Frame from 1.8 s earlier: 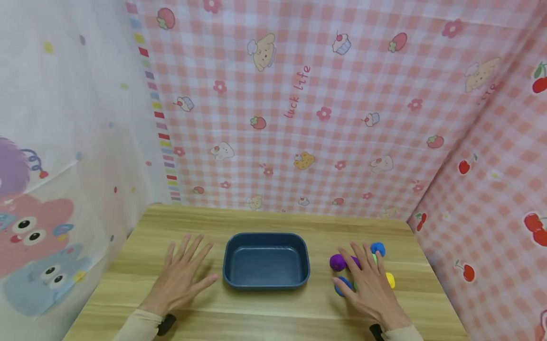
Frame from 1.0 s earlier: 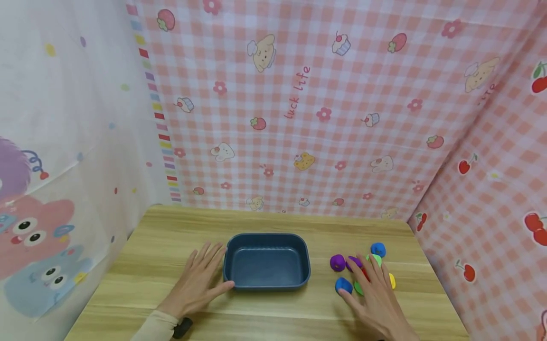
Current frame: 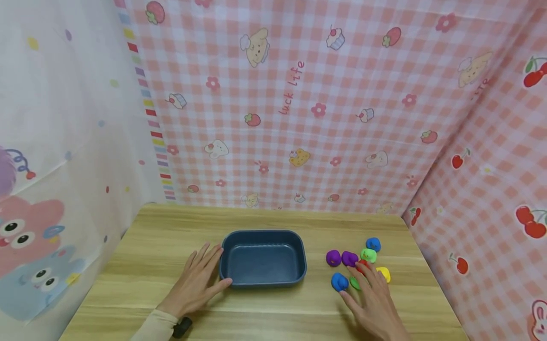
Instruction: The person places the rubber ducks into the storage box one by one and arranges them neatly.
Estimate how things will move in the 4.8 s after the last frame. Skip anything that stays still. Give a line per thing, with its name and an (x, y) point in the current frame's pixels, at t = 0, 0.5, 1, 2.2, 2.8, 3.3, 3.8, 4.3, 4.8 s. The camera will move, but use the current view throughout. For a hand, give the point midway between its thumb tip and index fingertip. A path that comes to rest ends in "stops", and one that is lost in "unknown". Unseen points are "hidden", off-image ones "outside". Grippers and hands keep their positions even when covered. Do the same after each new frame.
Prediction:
blue rubber duck: (339, 281) (339, 281) (339, 281) (339, 283) (338, 282) (332, 271) (315, 257) (293, 249) (279, 246)
right hand: (339, 275) (337, 277) (336, 274) (334, 279) (334, 279) (329, 268) (311, 255) (291, 248) (275, 244)

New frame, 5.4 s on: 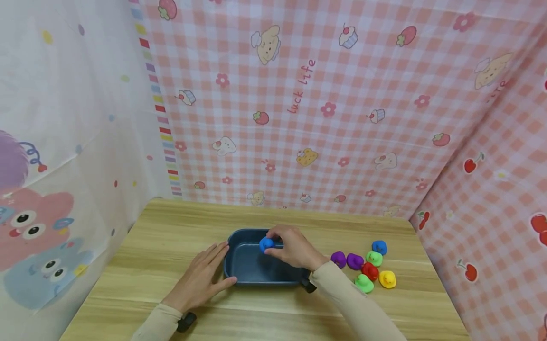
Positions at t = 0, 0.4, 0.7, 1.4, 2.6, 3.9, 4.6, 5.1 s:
blue rubber duck: (268, 245) (256, 245) (253, 248) (245, 250) stops
right hand: (264, 243) (254, 243) (249, 245) (244, 246) (241, 247) (239, 247) (258, 244) (288, 250)

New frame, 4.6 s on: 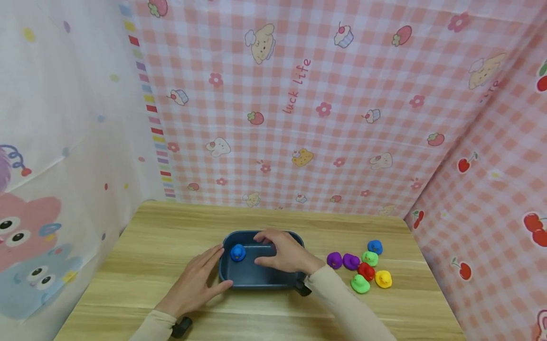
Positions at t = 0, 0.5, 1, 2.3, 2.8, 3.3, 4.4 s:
right hand: (254, 246) (284, 252) (310, 254) (371, 245) (374, 240) (370, 241) (369, 244)

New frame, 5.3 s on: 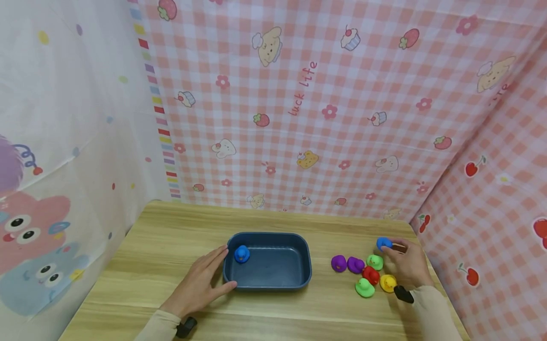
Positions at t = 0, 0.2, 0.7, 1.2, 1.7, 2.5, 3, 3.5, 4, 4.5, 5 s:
blue rubber duck: (384, 243) (381, 241) (364, 233) (340, 230) (312, 230) (272, 239) (261, 250) (257, 253) stops
right hand: (376, 240) (374, 238) (358, 231) (337, 230) (309, 230) (270, 237) (258, 246) stops

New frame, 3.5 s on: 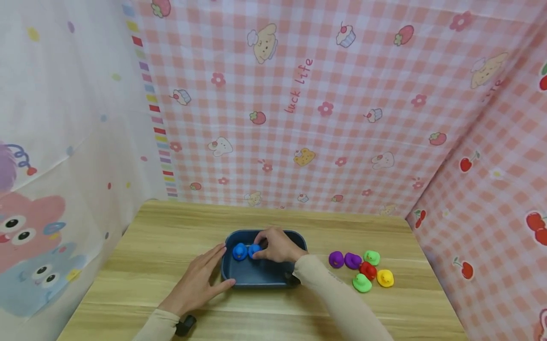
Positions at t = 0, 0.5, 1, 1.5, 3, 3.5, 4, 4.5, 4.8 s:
right hand: (254, 248) (253, 248) (254, 248) (254, 247) (302, 239) (343, 236) (363, 243) (365, 247) (365, 249)

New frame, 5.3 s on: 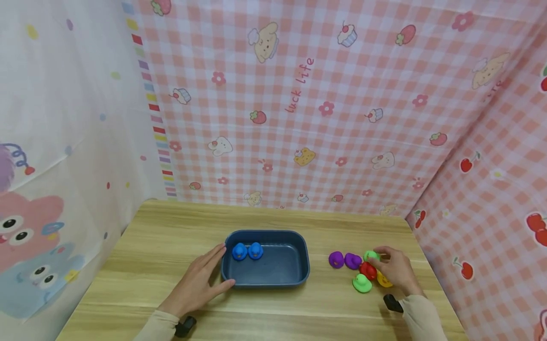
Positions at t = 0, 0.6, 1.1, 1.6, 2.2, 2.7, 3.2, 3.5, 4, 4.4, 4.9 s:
light green rubber duck: (372, 257) (371, 257) (372, 254) (361, 243) (334, 242) (315, 243) (300, 244) (290, 244) (278, 246) (274, 249) (271, 251)
right hand: (364, 251) (364, 252) (365, 249) (356, 239) (330, 240) (313, 241) (297, 242) (287, 241) (276, 243) (271, 245) (269, 248)

